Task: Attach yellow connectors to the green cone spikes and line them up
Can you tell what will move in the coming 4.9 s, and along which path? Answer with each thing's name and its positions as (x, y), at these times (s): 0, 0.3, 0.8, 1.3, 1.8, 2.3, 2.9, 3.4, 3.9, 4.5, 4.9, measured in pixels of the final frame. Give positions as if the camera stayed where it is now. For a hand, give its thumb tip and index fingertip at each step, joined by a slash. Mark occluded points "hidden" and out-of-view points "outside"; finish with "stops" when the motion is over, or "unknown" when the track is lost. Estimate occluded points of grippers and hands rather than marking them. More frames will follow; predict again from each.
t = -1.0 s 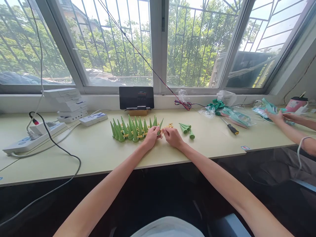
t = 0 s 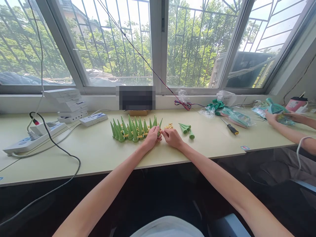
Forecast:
left hand: (161, 125)/(159, 130) (161, 126)/(159, 131) (162, 126)/(160, 130) (162, 127)/(160, 132) (163, 127)/(161, 131) (165, 135)/(166, 128) (167, 135)/(165, 127) (167, 136)/(163, 128) (166, 136)/(166, 132) stops

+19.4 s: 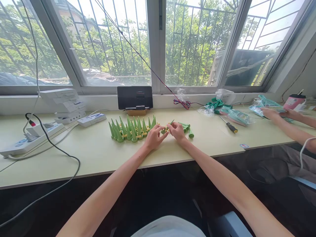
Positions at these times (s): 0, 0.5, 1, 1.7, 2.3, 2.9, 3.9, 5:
green cone spike: (166, 128) (166, 129) (166, 130) (166, 130) (165, 131) (161, 134) hidden (161, 134)
left hand: (168, 133)/(166, 130) (166, 133)/(166, 134) (166, 135)/(167, 137) (167, 134)/(167, 136) (166, 133)/(166, 130) (164, 133)/(161, 136) (164, 140)/(164, 144) (167, 144)/(165, 148)
right hand: (168, 124)/(170, 130) (166, 125)/(171, 132) (166, 126)/(171, 132) (166, 126)/(171, 132) (166, 126)/(168, 133) (168, 125)/(169, 131) (155, 128)/(152, 130) (162, 125)/(159, 125)

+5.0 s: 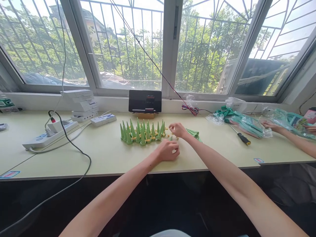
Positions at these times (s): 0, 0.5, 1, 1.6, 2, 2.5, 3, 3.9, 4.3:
left hand: (176, 149)/(174, 153) (177, 149)/(175, 153) (177, 149)/(175, 152) (177, 146)/(174, 151) (170, 136)/(168, 142) (174, 139)/(172, 140) (174, 137)/(172, 137) (174, 136)/(172, 140) (172, 135)/(171, 140)
right hand: (171, 129)/(168, 129) (169, 130)/(165, 129) (172, 131)/(171, 131) (174, 132)/(170, 132) (172, 127)/(171, 125) (172, 135)/(173, 134) (173, 135)/(175, 135) stops

